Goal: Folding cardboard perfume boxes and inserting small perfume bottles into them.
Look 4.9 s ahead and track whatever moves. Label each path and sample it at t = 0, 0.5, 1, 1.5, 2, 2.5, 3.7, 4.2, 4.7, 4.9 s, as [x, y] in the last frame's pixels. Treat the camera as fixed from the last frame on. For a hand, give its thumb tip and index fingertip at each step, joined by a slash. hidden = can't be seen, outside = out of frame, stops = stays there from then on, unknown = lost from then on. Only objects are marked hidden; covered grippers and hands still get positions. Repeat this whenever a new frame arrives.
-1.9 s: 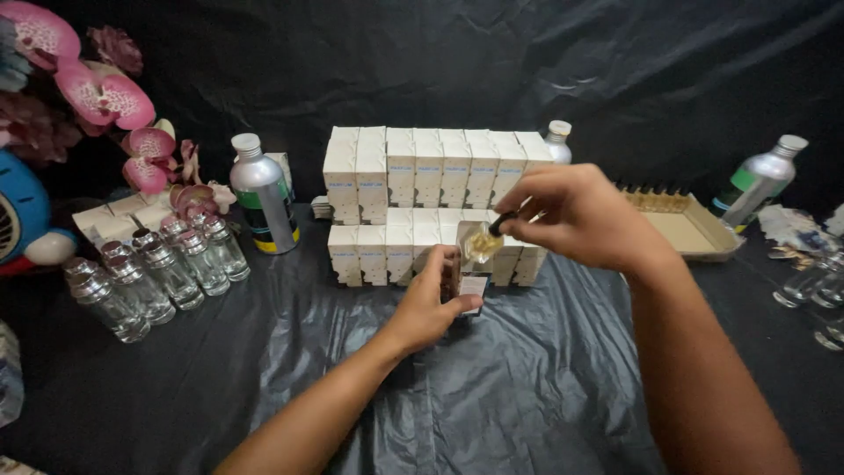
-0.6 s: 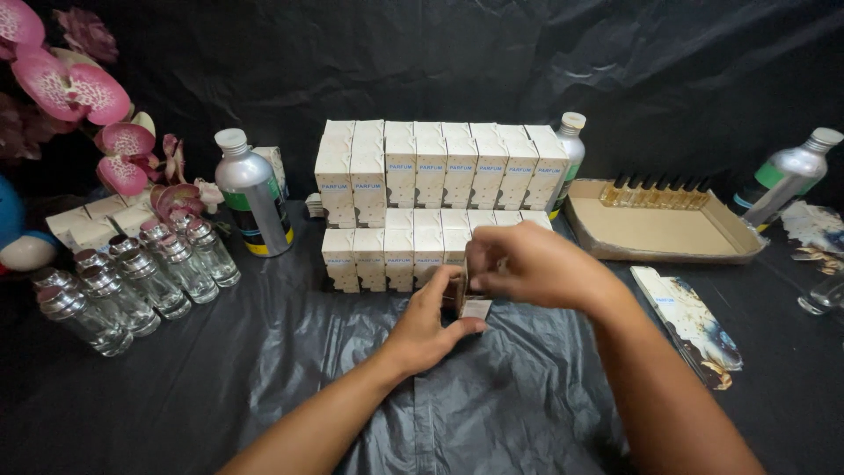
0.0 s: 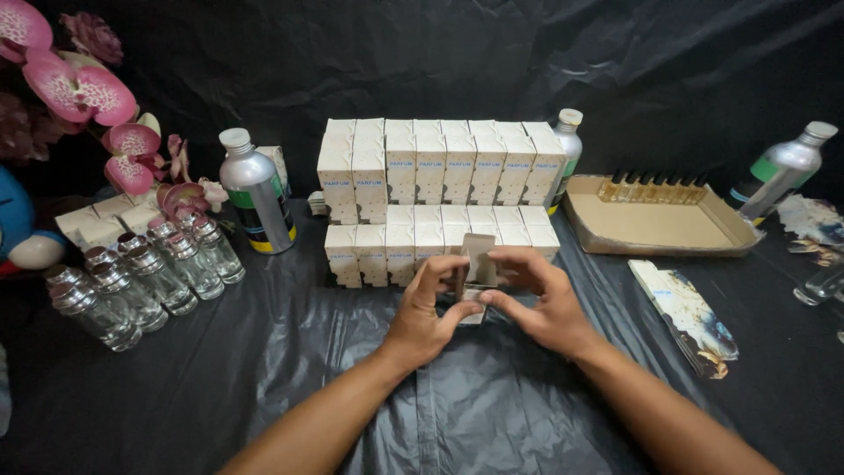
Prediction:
left hand: [479, 303]/[466, 258] [477, 302]/[469, 258] [479, 305]/[482, 272] [477, 303]/[480, 274] [479, 307]/[484, 277] stops
right hand: [484, 296]/[491, 252] [484, 295]/[486, 261] [525, 235]/[505, 225] [473, 253]/[469, 242] [488, 248]/[472, 241] [483, 250]/[468, 243] [483, 248]/[470, 240] [474, 246]/[468, 243] [470, 248]/[467, 243] [483, 247]/[471, 240]

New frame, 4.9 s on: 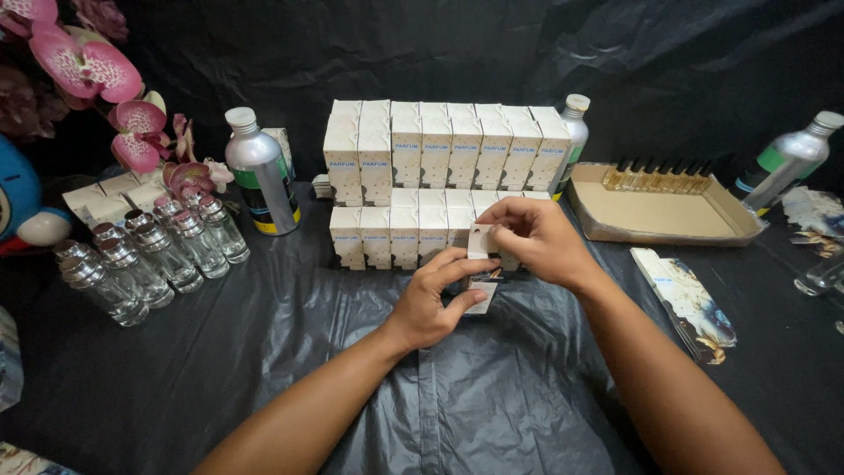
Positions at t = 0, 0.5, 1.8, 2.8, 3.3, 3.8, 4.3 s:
left hand: [487, 290]/[498, 261] [486, 291]/[498, 261] [478, 283]/[477, 255] [478, 282]/[467, 254] [478, 283]/[470, 254] [476, 278]/[475, 262] [492, 304]/[467, 243]
right hand: [491, 229]/[480, 222] [483, 229]/[479, 225] [487, 251]/[480, 235] [479, 264]/[480, 260] [477, 265]/[478, 262] [490, 285]/[480, 272] [483, 267]/[504, 254]

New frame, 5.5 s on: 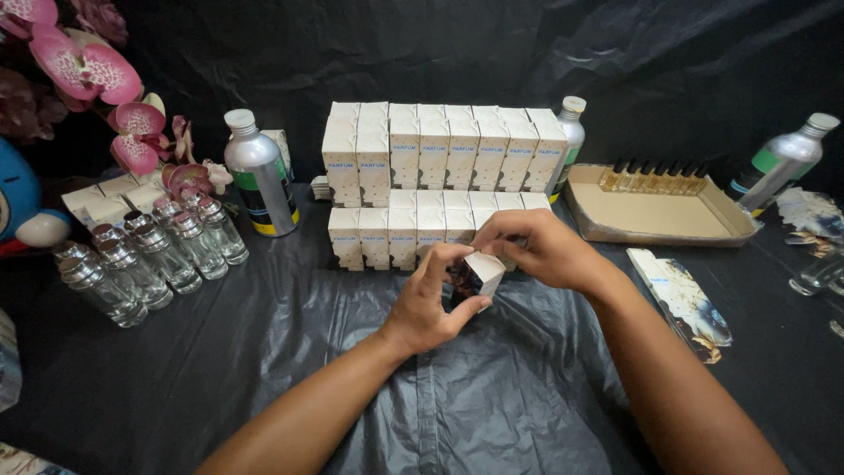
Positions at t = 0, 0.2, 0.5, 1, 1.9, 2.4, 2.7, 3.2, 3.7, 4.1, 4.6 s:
cream patterned perfume box: [476, 281] [476, 283] [477, 279] [477, 280] [431, 164] [407, 171] stops
left hand: [487, 298]/[469, 252] [486, 298]/[474, 259] [473, 286]/[462, 249] [484, 297]/[461, 241] [391, 234]/[388, 216] [401, 241]/[388, 206] [363, 222]/[336, 194] [334, 205]/[332, 181] [332, 210]/[322, 181] [428, 191]/[427, 203] [647, 237]/[640, 234]
right hand: [484, 245]/[478, 252] [483, 246]/[481, 257] [488, 294]/[478, 256] [490, 303]/[480, 247] [439, 164]/[442, 129] [420, 172]/[413, 142] [418, 180]/[424, 141] [408, 188]/[426, 169] [410, 182]/[431, 171] [465, 155]/[468, 165] [656, 224]/[664, 217]

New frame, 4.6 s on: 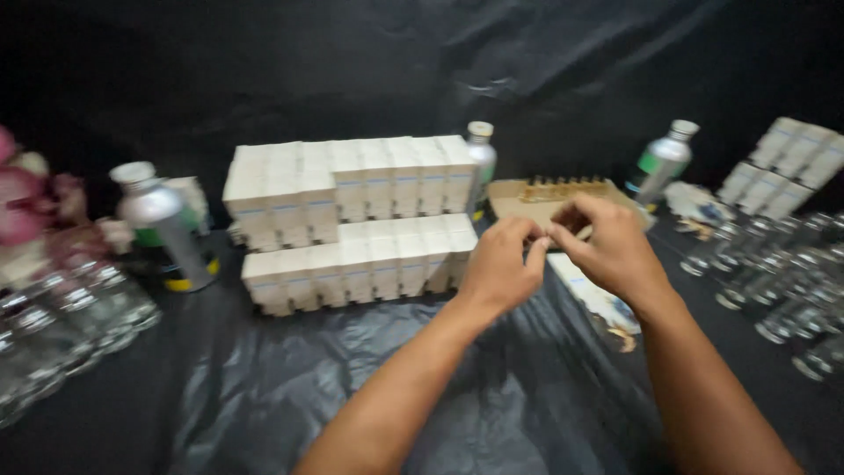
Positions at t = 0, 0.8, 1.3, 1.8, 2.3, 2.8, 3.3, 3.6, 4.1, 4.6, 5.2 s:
cream patterned perfume box: [596, 297] [587, 292] [599, 270] [519, 259] [439, 248] [425, 249] [430, 252] [435, 246] [443, 236] [430, 221] [429, 229]
left hand: [546, 243]/[540, 240] [573, 299]/[572, 300] [601, 273]/[571, 258] [534, 249]/[496, 212] [452, 266]/[445, 202] [442, 272]/[433, 205] [442, 276]/[435, 206] [444, 281]/[438, 204] [428, 298]/[444, 212] [474, 280]/[434, 219] [449, 248]/[444, 223]
right hand: [551, 230]/[558, 223] [586, 304]/[612, 293] [612, 275]/[624, 273] [531, 287]/[541, 221] [442, 280]/[431, 209] [431, 278]/[423, 212] [433, 290]/[419, 241] [428, 286]/[430, 248] [434, 255]/[451, 226] [438, 241]/[445, 201] [428, 233]/[456, 148]

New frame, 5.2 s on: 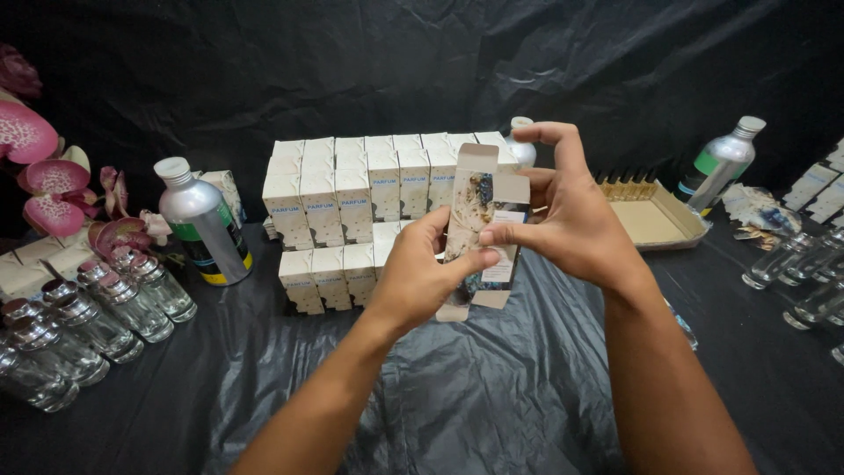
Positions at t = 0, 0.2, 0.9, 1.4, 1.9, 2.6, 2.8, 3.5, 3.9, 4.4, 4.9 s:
cream patterned perfume box: [481, 235] [482, 238] [476, 240] [455, 237] [455, 238] [452, 236] [450, 237] [440, 229] [447, 237] [445, 217] [489, 284]
left hand: [500, 255]/[493, 227] [495, 253]/[491, 225] [484, 238]/[480, 225] [474, 222]/[470, 218] [470, 219]/[469, 214] [463, 211]/[466, 203] [467, 216]/[468, 209] [453, 207]/[456, 200] [462, 214]/[464, 206] [444, 195]/[374, 160] [484, 287]/[481, 276]
right hand: [479, 239]/[512, 146] [483, 226]/[507, 155] [482, 228]/[501, 173] [485, 231]/[488, 225] [485, 242]/[490, 238] [481, 250]/[485, 245] [485, 243]/[486, 241] [472, 276]/[474, 269] [481, 224]/[484, 221] [492, 225]/[487, 211] [493, 252]/[493, 183]

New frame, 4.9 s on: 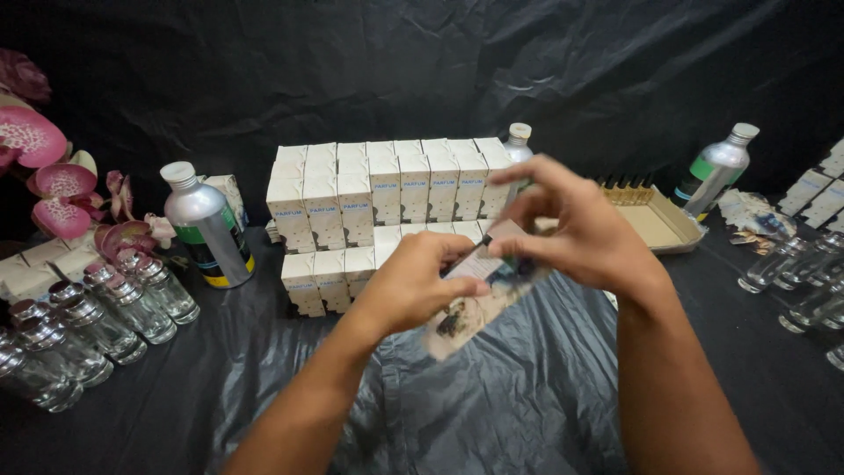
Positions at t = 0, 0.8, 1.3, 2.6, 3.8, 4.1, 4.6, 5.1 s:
cream patterned perfume box: [488, 286] [432, 229] [449, 241] [440, 238] [458, 238] [476, 253] [489, 270] [493, 273]
left hand: [483, 289]/[480, 279] [432, 195]/[442, 216] [460, 207]/[460, 232] [439, 206]/[448, 228] [492, 247]/[462, 217] [510, 288]/[479, 237] [522, 307]/[493, 249] [524, 315]/[498, 251]
right hand: [492, 255]/[492, 187] [458, 245]/[462, 253] [485, 206]/[480, 217] [477, 239]/[476, 247] [474, 245]/[476, 229] [513, 172]/[501, 184] [510, 174]/[490, 191] [487, 207]/[484, 203]

